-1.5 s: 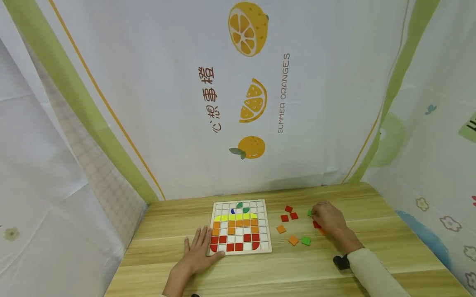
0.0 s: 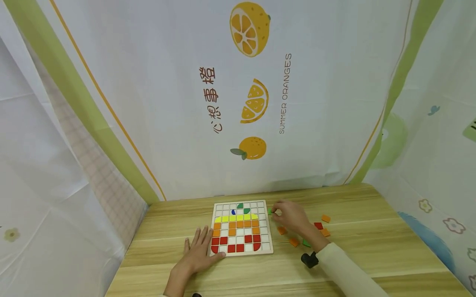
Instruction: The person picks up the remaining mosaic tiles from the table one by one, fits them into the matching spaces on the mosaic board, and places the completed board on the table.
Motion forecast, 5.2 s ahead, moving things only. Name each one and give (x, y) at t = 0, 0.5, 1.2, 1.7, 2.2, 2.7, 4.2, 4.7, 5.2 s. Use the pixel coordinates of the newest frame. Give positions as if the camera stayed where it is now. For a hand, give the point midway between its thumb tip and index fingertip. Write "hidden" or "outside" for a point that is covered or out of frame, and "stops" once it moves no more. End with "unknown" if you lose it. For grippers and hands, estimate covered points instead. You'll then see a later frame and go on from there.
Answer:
green square tile: (271, 211) (260, 204) (252, 201) (250, 202) (247, 205) stops
right hand: (270, 217) (258, 209) (250, 205) (248, 203) (244, 207) (244, 208) (272, 210) (291, 221) (301, 241)

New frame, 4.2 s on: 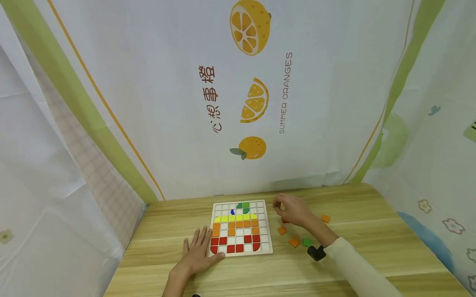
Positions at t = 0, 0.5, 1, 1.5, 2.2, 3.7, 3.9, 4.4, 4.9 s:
green square tile: (307, 243) (307, 243) (307, 243) (307, 243) (306, 243) (281, 227) (279, 226) (269, 222) (261, 217)
right hand: (272, 210) (290, 221) (301, 241) (301, 249) (304, 249) (281, 233) (277, 232) (268, 226) (260, 222)

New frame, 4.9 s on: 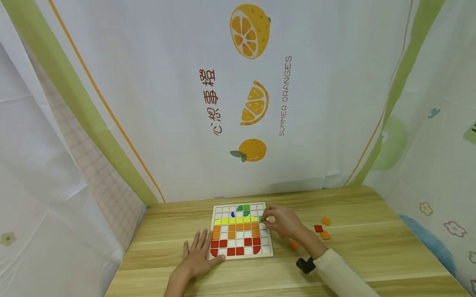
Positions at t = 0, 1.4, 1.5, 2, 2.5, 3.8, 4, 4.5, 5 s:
green square tile: (261, 219) (247, 211) (247, 211) (242, 211) (239, 211) stops
right hand: (260, 224) (244, 216) (244, 215) (240, 215) (236, 215) (237, 217) (237, 217) (238, 219) (249, 221)

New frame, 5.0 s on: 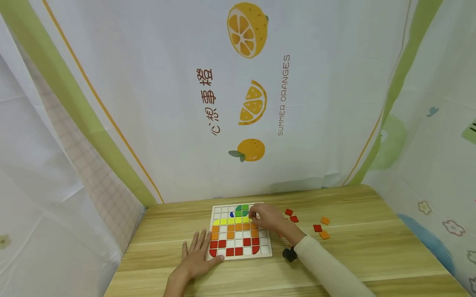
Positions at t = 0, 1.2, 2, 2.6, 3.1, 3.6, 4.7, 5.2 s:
orange square tile: (280, 234) (280, 234) (280, 234) (280, 234) (280, 234) (279, 233) (268, 230) (260, 228)
right hand: (247, 221) (275, 229) (278, 237) (278, 237) (278, 238) (277, 236) (267, 233) (257, 232)

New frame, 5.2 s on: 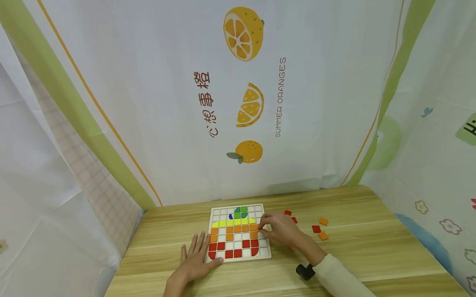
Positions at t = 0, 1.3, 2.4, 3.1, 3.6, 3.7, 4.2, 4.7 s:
orange square tile: (259, 229) (236, 226) (224, 227) (222, 230) stops
right hand: (256, 233) (234, 231) (222, 231) (219, 235) (219, 235) (219, 235) (220, 235) (226, 234)

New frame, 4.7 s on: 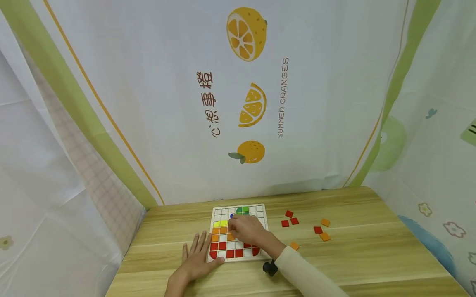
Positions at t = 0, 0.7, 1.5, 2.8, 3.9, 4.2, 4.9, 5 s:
right hand: (227, 233) (245, 233) (273, 235) (293, 252) (293, 253) (292, 253) (286, 251) (286, 251)

